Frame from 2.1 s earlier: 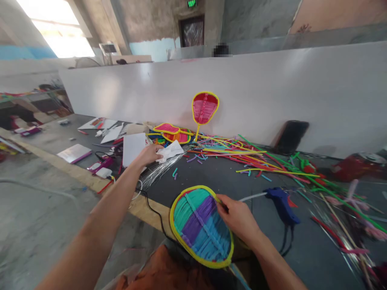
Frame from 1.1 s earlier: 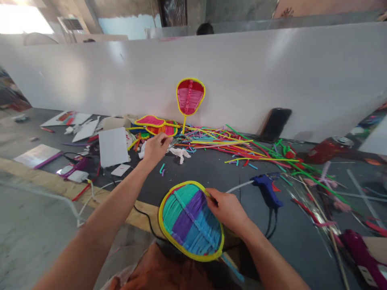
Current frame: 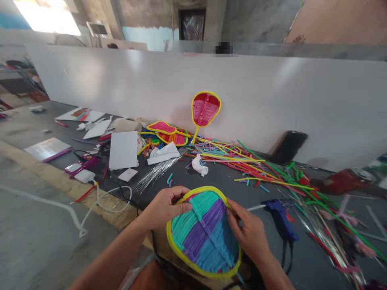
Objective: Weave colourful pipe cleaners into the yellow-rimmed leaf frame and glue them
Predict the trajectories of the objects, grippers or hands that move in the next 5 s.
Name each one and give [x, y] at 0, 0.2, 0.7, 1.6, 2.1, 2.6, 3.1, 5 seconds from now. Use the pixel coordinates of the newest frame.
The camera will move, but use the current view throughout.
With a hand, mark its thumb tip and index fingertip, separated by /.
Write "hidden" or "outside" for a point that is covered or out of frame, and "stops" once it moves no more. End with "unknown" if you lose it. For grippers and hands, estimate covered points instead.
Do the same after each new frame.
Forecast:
yellow-rimmed teal, purple and blue leaf frame: [204, 231] [203, 232] [203, 228] [206, 220] [205, 218] [206, 217] [208, 219] hidden
blue hot glue gun: [281, 218] [281, 218] [281, 218] [281, 218] [281, 218] [281, 218] [281, 218] [307, 203]
left hand: [194, 206]/[194, 198] [194, 204]/[199, 197] [198, 202]/[201, 179] [220, 196]/[222, 199] [217, 195]/[222, 198] [220, 196]/[225, 196] [217, 195]/[224, 195] unknown
right hand: [230, 212]/[223, 201] [230, 212]/[224, 202] [227, 216]/[221, 205] [225, 216]/[222, 202] [225, 212]/[222, 202] [231, 208]/[224, 200] [234, 207]/[226, 201] [304, 201]/[295, 195]

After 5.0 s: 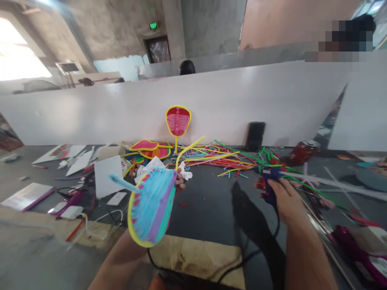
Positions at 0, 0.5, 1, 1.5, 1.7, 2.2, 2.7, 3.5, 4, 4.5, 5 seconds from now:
yellow-rimmed teal, purple and blue leaf frame: hidden hidden [166, 225] [203, 246] [200, 239] [200, 244] [198, 238] [200, 236] stops
blue hot glue gun: [272, 180] [233, 196] [228, 197] [231, 183] [228, 187] [223, 196] [226, 203] [251, 224] [237, 225] [238, 223] [240, 227]
right hand: [267, 179]/[262, 176] [226, 204]/[221, 187] [223, 201]/[217, 189] [229, 185]/[226, 196] [225, 189]/[223, 201] [215, 210]/[218, 213] [216, 214]/[217, 212] [248, 223]/[239, 224] [232, 227]/[231, 213] [233, 220]/[233, 211] [235, 226]/[235, 213]

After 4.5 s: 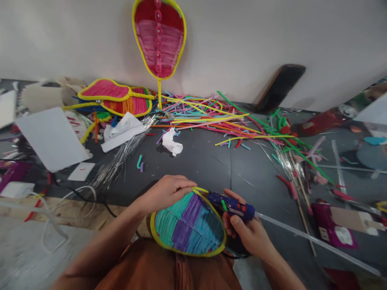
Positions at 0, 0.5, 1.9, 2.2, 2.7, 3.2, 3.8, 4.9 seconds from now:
yellow-rimmed teal, purple and blue leaf frame: [188, 224] [189, 224] [179, 226] [178, 228] stops
blue hot glue gun: [233, 207] [233, 208] [271, 184] stops
left hand: [193, 188]/[200, 188] [193, 189]/[200, 188] [176, 192]/[184, 191] [176, 193]/[183, 195] [181, 193]/[185, 186] [186, 191]/[189, 182] [185, 195]/[192, 182] [188, 194]/[193, 176]
right hand: [231, 212]/[226, 190] [230, 214]/[228, 190] [196, 202]/[187, 195] [196, 206]/[188, 197] stops

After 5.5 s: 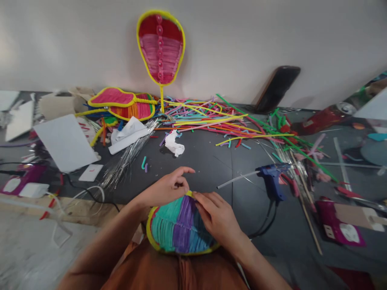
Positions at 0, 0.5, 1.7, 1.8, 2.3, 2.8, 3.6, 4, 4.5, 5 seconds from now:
blue hot glue gun: [272, 180] [272, 180] [272, 180] [272, 180] [272, 180] [272, 180] [272, 180] [272, 180] [271, 176] [281, 175]
left hand: [189, 189]/[195, 174] [190, 190]/[193, 176] [178, 170]/[184, 165] [178, 179]/[180, 167] [182, 198]/[182, 167] [186, 192]/[195, 168] [188, 192]/[200, 168] [188, 192]/[200, 172] [189, 187]/[198, 171] [186, 189]/[197, 173]
right hand: [199, 204]/[190, 194] [203, 207]/[194, 196] [204, 206]/[195, 196] [204, 206]/[195, 196] [200, 203]/[190, 195] [198, 205]/[194, 192] [203, 205]/[198, 195] [207, 202]/[202, 194] [268, 182]/[275, 172] [274, 183]/[288, 171]

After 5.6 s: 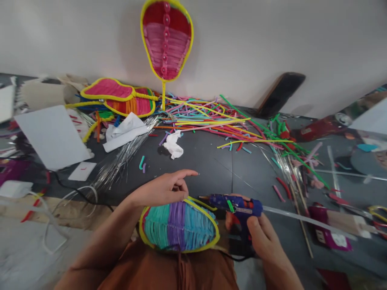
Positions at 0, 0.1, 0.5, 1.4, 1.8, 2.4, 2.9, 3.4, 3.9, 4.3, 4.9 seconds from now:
blue hot glue gun: [237, 208] [233, 210] [227, 209] [251, 206] [268, 179] [270, 187] stops
left hand: [185, 195]/[198, 176] [185, 196]/[198, 176] [185, 197]/[198, 176] [185, 196]/[197, 176] [178, 197]/[187, 174] [181, 197]/[192, 175] [182, 198]/[193, 176] [181, 206]/[198, 179] [184, 198]/[195, 176] [182, 196]/[194, 174] [181, 196]/[196, 175]
right hand: [248, 213]/[233, 201] [244, 214]/[226, 199] [238, 214]/[224, 198] [258, 210]/[246, 191] [271, 187]/[273, 171] [202, 210]/[192, 199] [200, 217]/[191, 206] [202, 214]/[193, 205] stops

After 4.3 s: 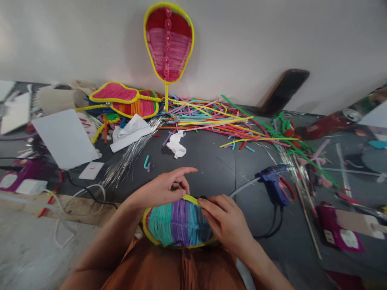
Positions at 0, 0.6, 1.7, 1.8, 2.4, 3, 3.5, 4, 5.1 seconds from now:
left hand: [185, 194]/[197, 173] [184, 193]/[199, 173] [190, 196]/[208, 183] [189, 194]/[207, 181] [180, 193]/[195, 175] [191, 199]/[207, 178] [188, 199]/[206, 178] [179, 194]/[196, 177] [179, 190]/[194, 176]
right hand: [206, 209]/[198, 202] [205, 208]/[197, 202] [210, 208]/[205, 198] [212, 208]/[206, 200] [208, 206]/[200, 202] [205, 206]/[201, 198] [206, 206]/[200, 203] [208, 206]/[202, 203] [217, 217]/[212, 202]

